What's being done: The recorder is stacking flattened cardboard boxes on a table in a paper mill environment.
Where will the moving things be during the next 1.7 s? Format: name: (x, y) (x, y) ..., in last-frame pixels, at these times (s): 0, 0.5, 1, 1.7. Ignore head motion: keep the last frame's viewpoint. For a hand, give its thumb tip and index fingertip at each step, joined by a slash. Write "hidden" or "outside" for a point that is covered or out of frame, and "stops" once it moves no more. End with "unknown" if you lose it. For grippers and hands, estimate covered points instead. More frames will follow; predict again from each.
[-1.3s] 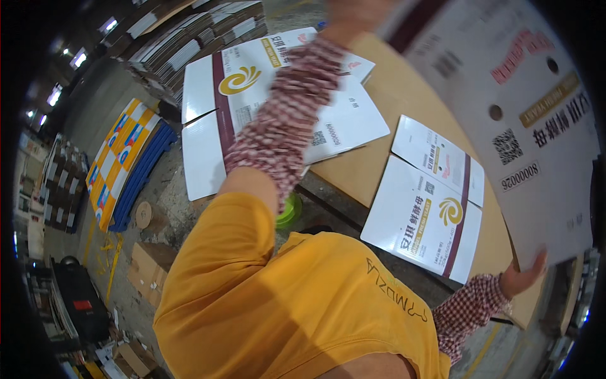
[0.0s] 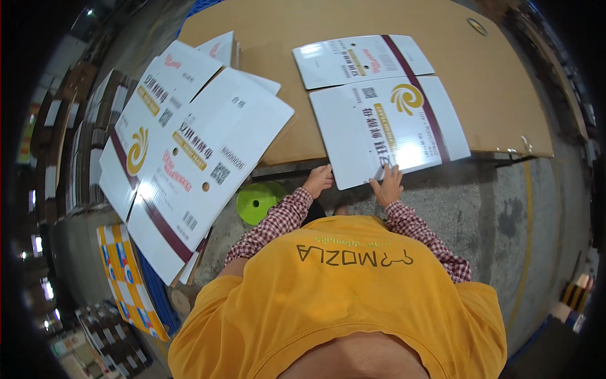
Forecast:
folded white printed cardboard box: (381, 104) (396, 104) (405, 113) (425, 108)
left hand: (330, 167)/(331, 168) (339, 117)/(355, 119) (348, 104)/(355, 104) (389, 93)/(387, 101)
right hand: (371, 181)/(387, 165) (434, 171)/(432, 165) (443, 187)/(438, 181) (435, 195)/(444, 179)

